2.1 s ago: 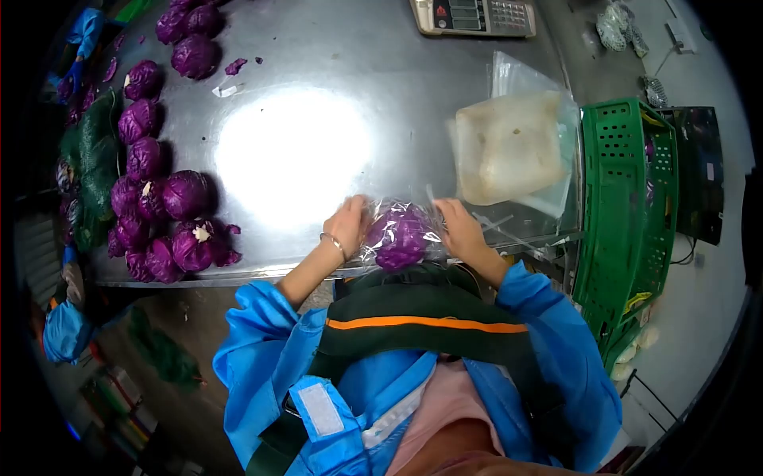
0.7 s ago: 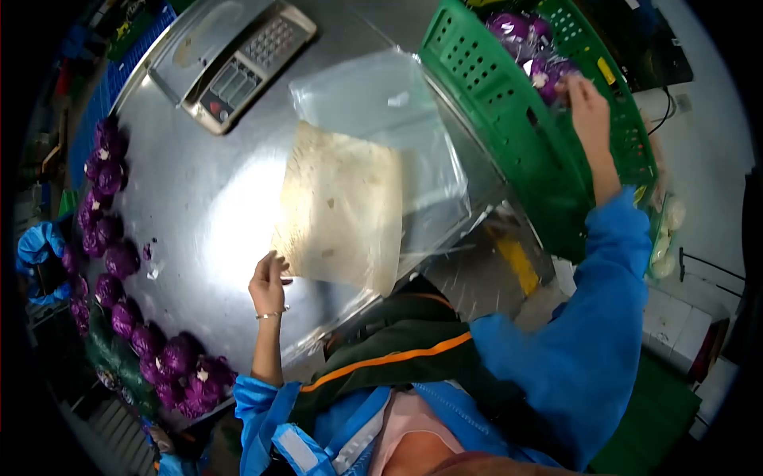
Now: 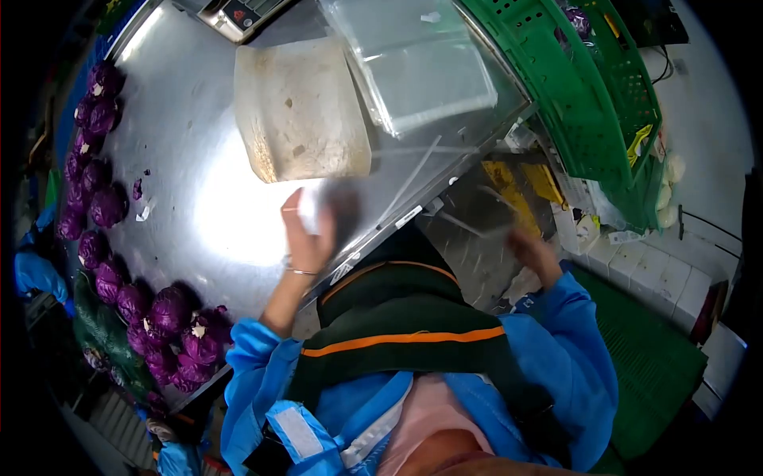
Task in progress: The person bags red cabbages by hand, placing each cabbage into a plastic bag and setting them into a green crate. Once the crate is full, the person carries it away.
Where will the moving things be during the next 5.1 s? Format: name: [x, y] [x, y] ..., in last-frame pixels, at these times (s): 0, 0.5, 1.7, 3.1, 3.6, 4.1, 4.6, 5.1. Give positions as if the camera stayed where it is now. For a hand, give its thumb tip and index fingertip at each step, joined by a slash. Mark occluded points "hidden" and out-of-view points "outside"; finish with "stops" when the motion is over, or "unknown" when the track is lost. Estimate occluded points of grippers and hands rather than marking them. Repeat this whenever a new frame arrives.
stained translucent plastic sheet: [300, 111] [300, 111] [280, 108] [321, 168] [306, 166] [345, 136] [363, 136] [367, 135]
red cabbage: [107, 206] [107, 206] [106, 209] [334, 172] [320, 178] [371, 151] [382, 154] [387, 160]
left hand: [324, 213]/[300, 189] [391, 264]/[390, 261] [100, 203]/[95, 224] [251, 135]/[233, 110] [297, 192]/[270, 185] [353, 150]/[311, 127] [360, 140]/[343, 115] [384, 53]/[386, 42]
right hand: [528, 228]/[523, 223] [439, 163]/[434, 144] [315, 145]/[325, 128] [301, 134]/[302, 135] [297, 144]/[292, 137] [341, 110]/[340, 102] [348, 101]/[348, 82] [365, 113]/[364, 104]

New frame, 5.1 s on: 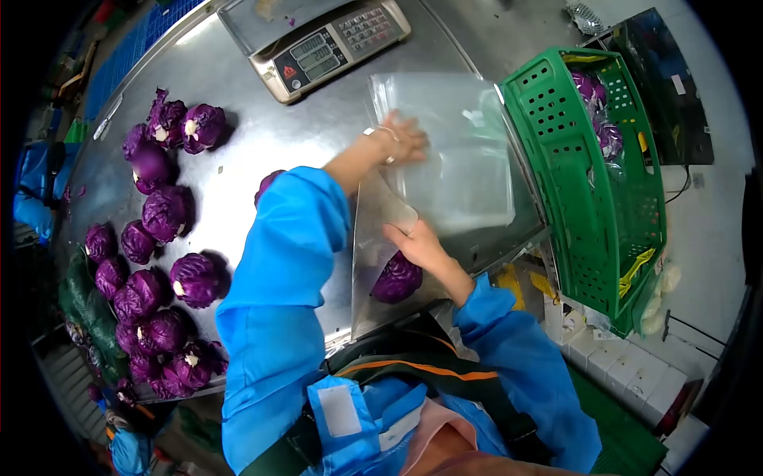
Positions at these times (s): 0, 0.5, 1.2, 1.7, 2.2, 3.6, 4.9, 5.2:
stained translucent plastic sheet: [384, 244] [393, 257] [383, 258] [370, 262] [370, 262] [358, 259] [368, 320] [391, 300]
red cabbage: [397, 276] [406, 292] [394, 293] [364, 273] [364, 273] [365, 271] [352, 286] [374, 282]
clear plastic bag: [444, 149] [400, 149] [367, 144] [322, 170] [333, 213] [343, 235] [352, 288] [376, 276]
left hand: [417, 161]/[422, 146] [342, 169]/[352, 153] [349, 181]/[350, 174] [339, 234]/[309, 215] [333, 274]/[329, 266] [332, 301]/[316, 282] [291, 276]/[290, 254] [326, 257]/[331, 241]
right hand: [387, 230]/[388, 217] [403, 249]/[407, 229] [390, 248]/[394, 233] [387, 201]/[390, 178] [396, 236]/[387, 229] [400, 275]/[395, 240] [442, 298]/[444, 282] [457, 270]/[457, 255]

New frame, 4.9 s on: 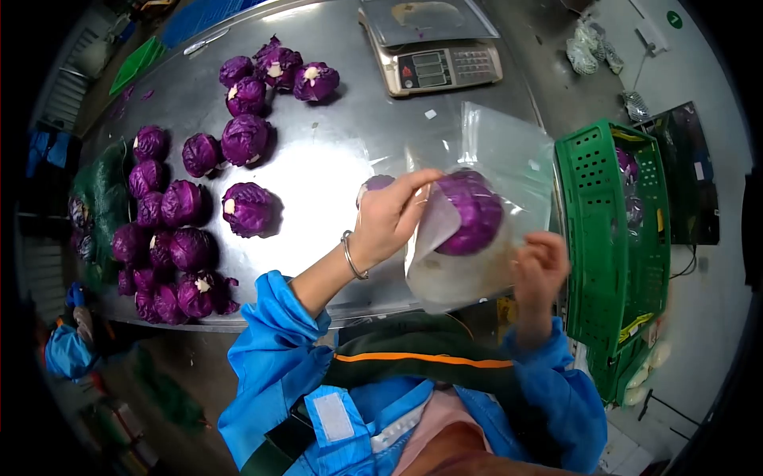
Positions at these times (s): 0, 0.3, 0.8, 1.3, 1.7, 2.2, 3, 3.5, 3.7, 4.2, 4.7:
stained translucent plastic sheet: [459, 252] [468, 250] [465, 273] [471, 247] [462, 245] [497, 225] [479, 169] [478, 202] [616, 118] [515, 197] [515, 197]
red cabbage: [465, 213] [466, 229] [465, 231] [437, 263] [427, 275] hidden hidden hidden [417, 285] [403, 271] [393, 268]
clear plastic bag: [465, 214] [470, 224] [470, 234] [433, 262] [421, 274] hidden hidden hidden [418, 274] [404, 265] [396, 263]
left hand: [427, 187]/[435, 169] [443, 193]/[447, 185] [433, 217]/[436, 208] [425, 253]/[423, 242] [400, 288]/[389, 296] unknown
right hand: [519, 246]/[525, 231] [525, 238]/[529, 224] [529, 264]/[528, 256] [480, 333]/[468, 328] [467, 349]/[458, 345] [461, 345]/[457, 336] [484, 303]/[473, 297] [497, 297]/[494, 291] [702, 298]/[703, 284] [406, 317]/[402, 302] [592, 351]/[591, 341]

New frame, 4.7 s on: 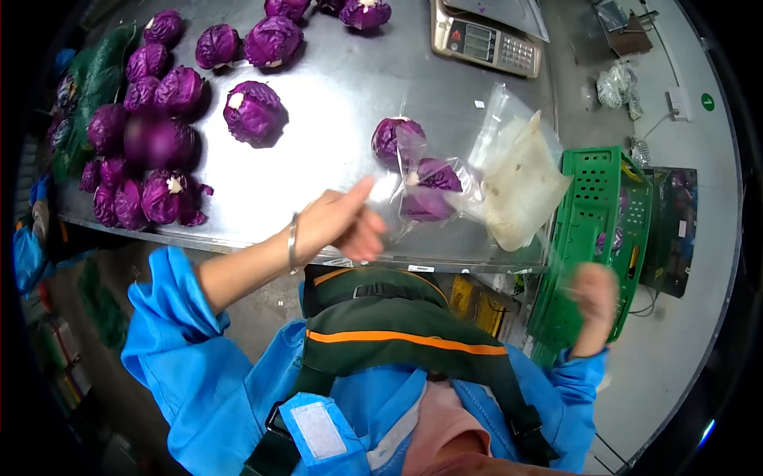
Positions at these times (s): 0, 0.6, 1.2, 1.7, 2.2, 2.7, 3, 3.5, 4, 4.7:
stained translucent plastic sheet: [522, 184] [522, 184] [522, 184] [522, 184] [522, 184] [522, 184] [522, 184] [528, 180] [417, 160] [377, 160]
red cabbage: [430, 190] [451, 198] [363, 224] [360, 233] [448, 230] [624, 268] [613, 261] [613, 261] [613, 261] hidden
clear plastic bag: [432, 188] [452, 182] [375, 223] [360, 233] [448, 227] [625, 266] [613, 261] [613, 261] [613, 261] hidden
red cabbage: [398, 142] [398, 142] [398, 142] [398, 142] [398, 142] [398, 144] [389, 140] outside outside outside
left hand: [376, 200]/[376, 223] [430, 188]/[434, 186] [321, 192]/[335, 196] [322, 211]/[321, 212] [436, 217]/[441, 200] [421, 153]/[378, 111] [409, 144]/[377, 115] [520, 17]/outside [429, 64]/[408, 26] [359, 202]/[314, 174]
right hand: [586, 329]/[586, 319] [467, 143]/[457, 125] [444, 244]/[459, 213] [399, 233]/[402, 234] [488, 230]/[462, 211] [626, 282]/[617, 272] [627, 258]/[625, 258] [549, 224]/[548, 222] [468, 180]/[468, 172] outside

